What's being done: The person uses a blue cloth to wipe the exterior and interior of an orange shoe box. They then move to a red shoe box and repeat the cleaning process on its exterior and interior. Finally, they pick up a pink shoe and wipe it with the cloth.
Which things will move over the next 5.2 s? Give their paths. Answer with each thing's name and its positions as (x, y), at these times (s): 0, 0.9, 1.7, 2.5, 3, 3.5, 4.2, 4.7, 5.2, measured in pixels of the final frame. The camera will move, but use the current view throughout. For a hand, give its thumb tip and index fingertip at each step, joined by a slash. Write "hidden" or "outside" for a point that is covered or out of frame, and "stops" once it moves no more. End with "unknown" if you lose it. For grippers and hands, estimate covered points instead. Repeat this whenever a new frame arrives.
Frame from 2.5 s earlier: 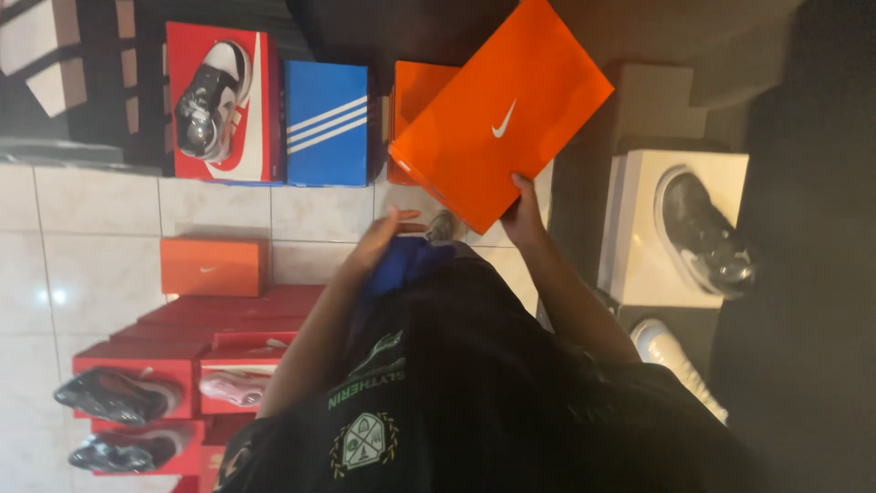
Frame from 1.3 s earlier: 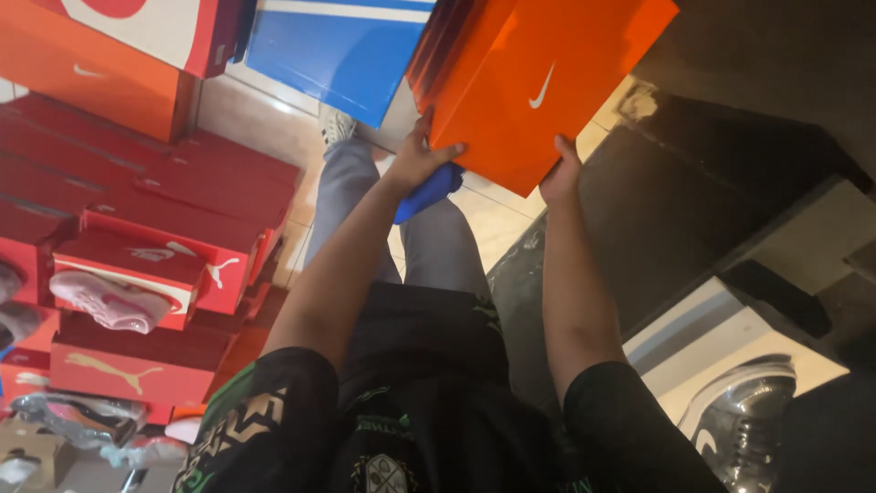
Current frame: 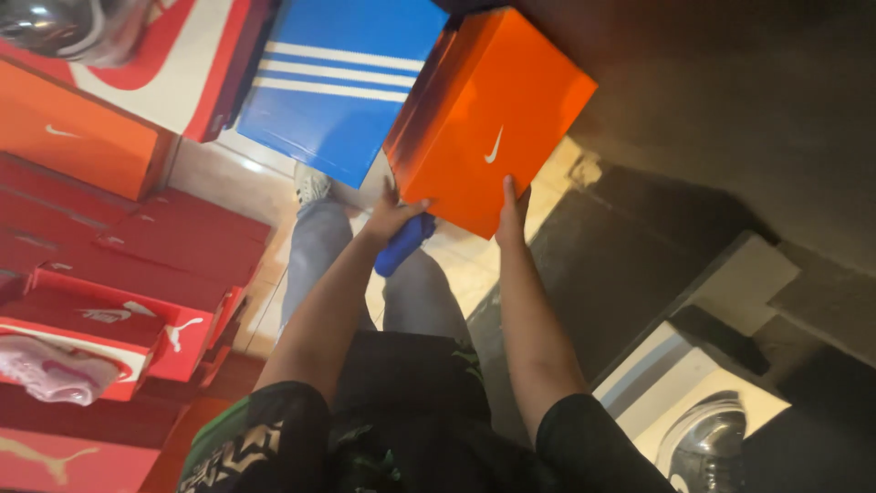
orange Nike shoe box: (493, 130) (471, 96) stops
orange Nike shoe box: (71, 134) (71, 134) (71, 134) outside outside outside outside outside outside
blue cloth: (404, 244) (240, 249) (6, 195) (63, 162) (46, 80) outside outside outside outside
left hand: (434, 199)/(383, 171) (155, 251)/(177, 227) (34, 229)/(10, 203) outside unknown
right hand: (502, 169)/(521, 165) (285, 208)/(263, 207) (29, 182)/(56, 196) (40, 149)/(67, 163) (37, 74)/(46, 80) outside outside outside outside

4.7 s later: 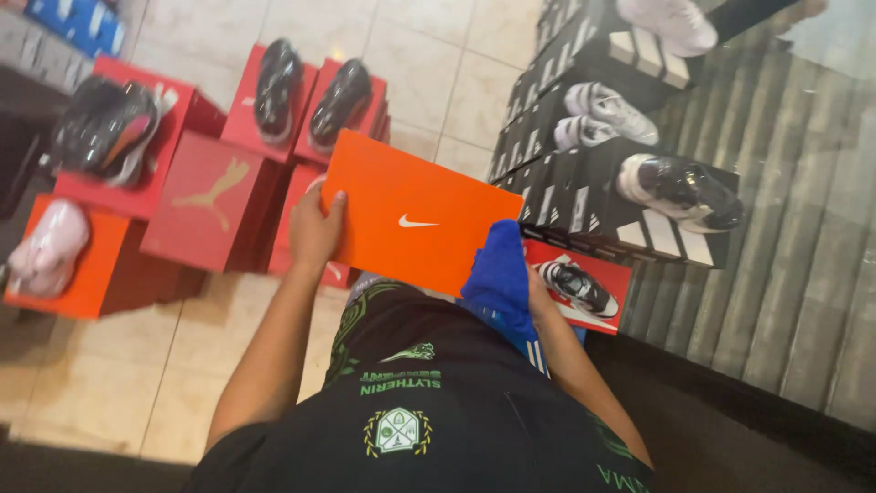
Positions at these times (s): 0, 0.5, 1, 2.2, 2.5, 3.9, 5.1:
orange Nike shoe box: (418, 219) (341, 301) (228, 317) (111, 271) (20, 273) (20, 273) (149, 252)
blue cloth: (500, 278) (439, 313) (305, 310) (164, 276) (126, 282) (127, 298) (213, 245)
left hand: (346, 194)/(331, 184) (262, 328)/(247, 325) (165, 354)/(163, 350) (129, 280)/(118, 272) (108, 266)/(137, 252) (54, 291)/(68, 277) (123, 237)/(102, 225)
right hand: (516, 264)/(498, 259) (439, 281)/(419, 288) (302, 308)/(294, 291) (190, 284)/(181, 237) (145, 275)/(155, 241) (184, 285)/(192, 276) (183, 282)/(188, 257)

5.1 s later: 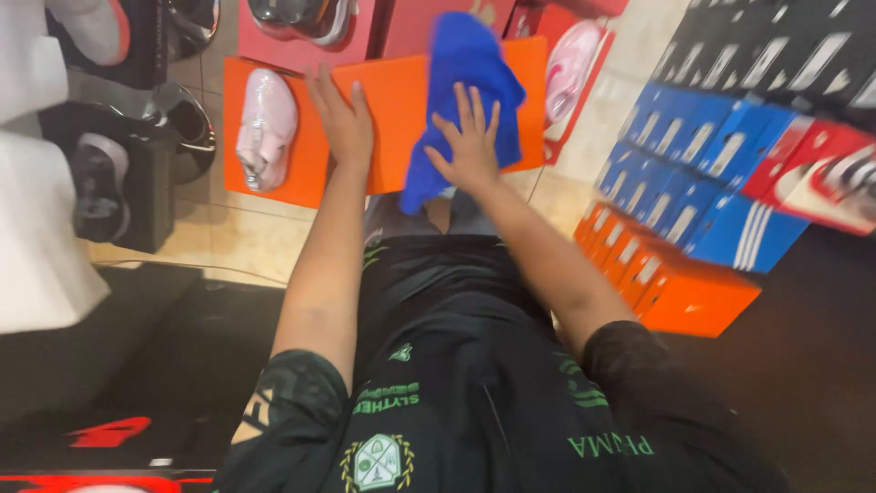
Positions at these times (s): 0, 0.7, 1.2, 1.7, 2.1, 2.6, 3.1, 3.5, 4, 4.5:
orange Nike shoe box: (431, 120) (422, 96) (436, 88) (442, 77) (447, 66) (450, 55) (459, 56) (456, 62) (449, 62) (442, 66)
blue cloth: (465, 103) (481, 107) (427, 103) (446, 89) (537, 80) (524, 70) (460, 96) (484, 66) (537, 71) (527, 77)
left hand: (356, 83)/(327, 62) (346, 73)/(316, 52) (350, 54)/(328, 25) (354, 48)/(332, 19) (370, 37)/(331, 3) (347, 23)/outside (345, 23)/outside (346, 22)/outside stops
right hand: (429, 149)/(434, 117) (433, 143)/(458, 89) (398, 140)/(408, 93) (404, 101)/(422, 53) (493, 84)/(534, 37) (482, 99)/(499, 60) (418, 116)/(434, 63) (436, 66)/(472, 2) (503, 64)/(552, 14) (465, 114)/(498, 68)

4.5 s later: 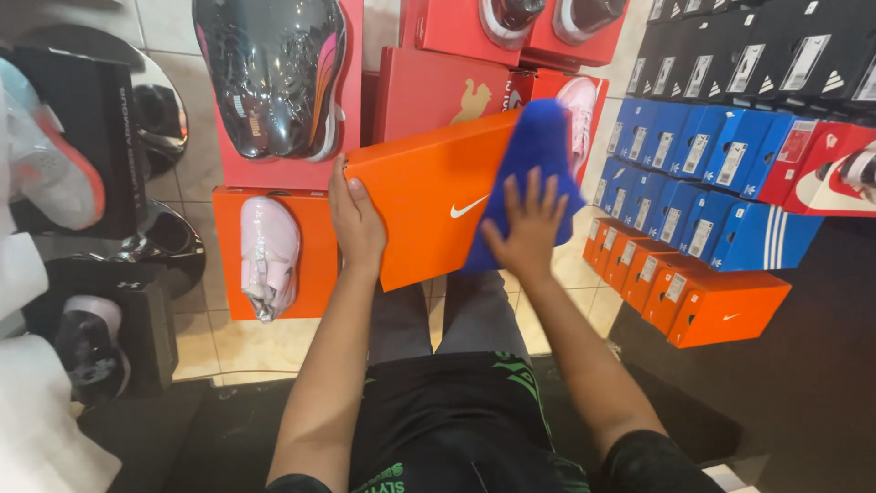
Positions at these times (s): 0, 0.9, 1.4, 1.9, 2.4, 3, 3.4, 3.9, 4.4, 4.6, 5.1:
blue cloth: (531, 181) (429, 203) (465, 200) (438, 209) (382, 196) (379, 238) (375, 246) (373, 230) (367, 229) (383, 272) (385, 284)
left hand: (351, 179)/(342, 154) (315, 198)/(338, 158) (301, 197)/(320, 167) (284, 222)/(292, 186) (438, 272)/(439, 240) (386, 225)/(337, 199) (385, 244)/(358, 217) (378, 215)/(342, 196) (384, 220)/(346, 198) (387, 258)/(361, 234) (390, 270)/(365, 243)
right hand: (477, 222)/(501, 177) (392, 216)/(394, 170) (422, 215)/(437, 169) (408, 256)/(403, 216) (436, 213)/(425, 177) (440, 175)/(467, 122) stops

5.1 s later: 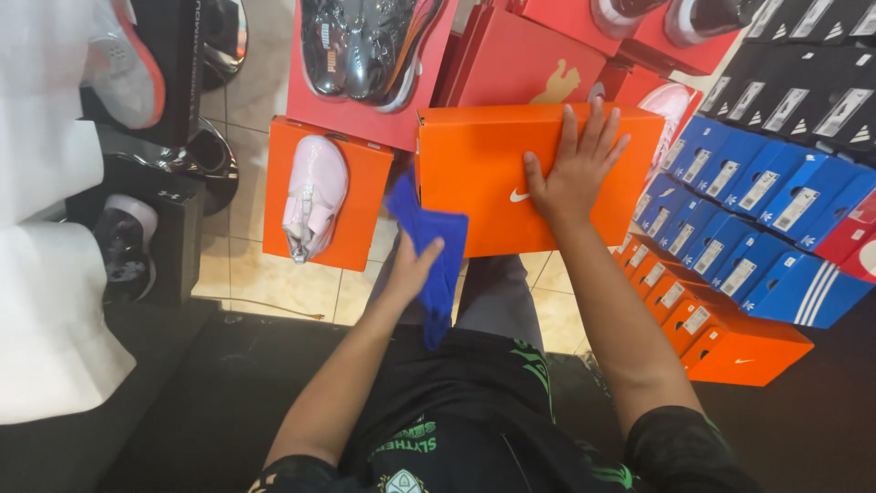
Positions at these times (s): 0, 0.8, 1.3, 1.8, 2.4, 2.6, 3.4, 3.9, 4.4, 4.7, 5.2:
blue cloth: (433, 251) (425, 196) (424, 231) (423, 235) (420, 120) (502, 111) (557, 94) (413, 114) (534, 88) (494, 112) (499, 116)
left hand: (442, 237)/(421, 205) (438, 187)/(415, 155) (434, 215)/(414, 183) (429, 213)/(415, 188) (481, 98)/(465, 93) (572, 108)/(553, 113) (603, 120)/(587, 128) (469, 108)/(444, 118) (599, 110)/(576, 102) (537, 158)/(546, 113) (425, 119)/(434, 87)
right hand: (523, 152)/(567, 105) (526, 146)/(565, 103) (521, 147)/(564, 103) (526, 147)/(565, 103) (510, 151)/(603, 117) (513, 156)/(606, 122) (534, 163)/(604, 125) (530, 152)/(607, 119) (538, 168)/(605, 115) (552, 174)/(597, 116) (473, 159)/(476, 112)

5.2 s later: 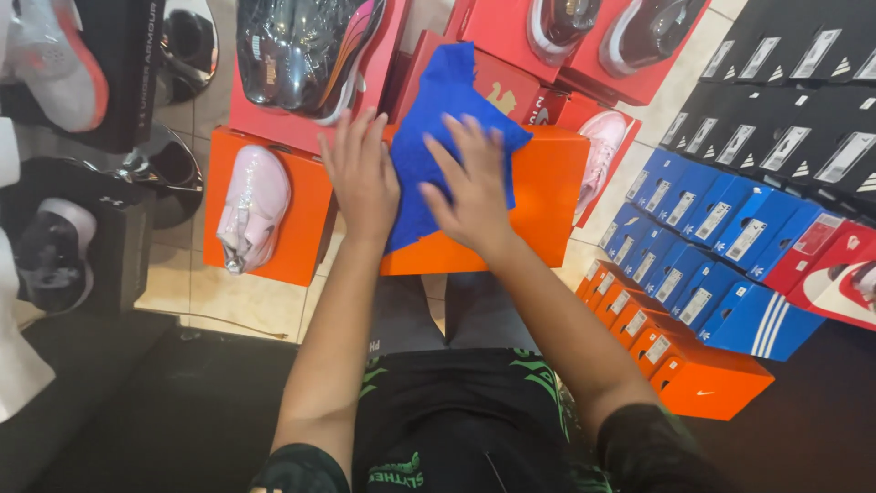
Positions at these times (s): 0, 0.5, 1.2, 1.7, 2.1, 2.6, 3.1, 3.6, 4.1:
blue cloth: (449, 144) (502, 148) (483, 145) (559, 153) (428, 150) (453, 137) (554, 146) (439, 148) (561, 151)
left hand: (380, 143)/(388, 114) (424, 144)/(401, 128) (422, 141)/(401, 129) (422, 143)/(400, 128) (391, 142)/(367, 102) (385, 141)/(374, 110) (378, 140)/(398, 118) (385, 140)/(398, 123) (384, 139)/(400, 127)
right hand: (424, 183)/(427, 139) (457, 154)/(472, 120) (455, 161)/(454, 121) (529, 165)/(521, 122) (412, 173)/(383, 121) (440, 170)/(414, 127) (528, 163)/(514, 118) (412, 171)/(404, 128) (546, 156)/(565, 103)

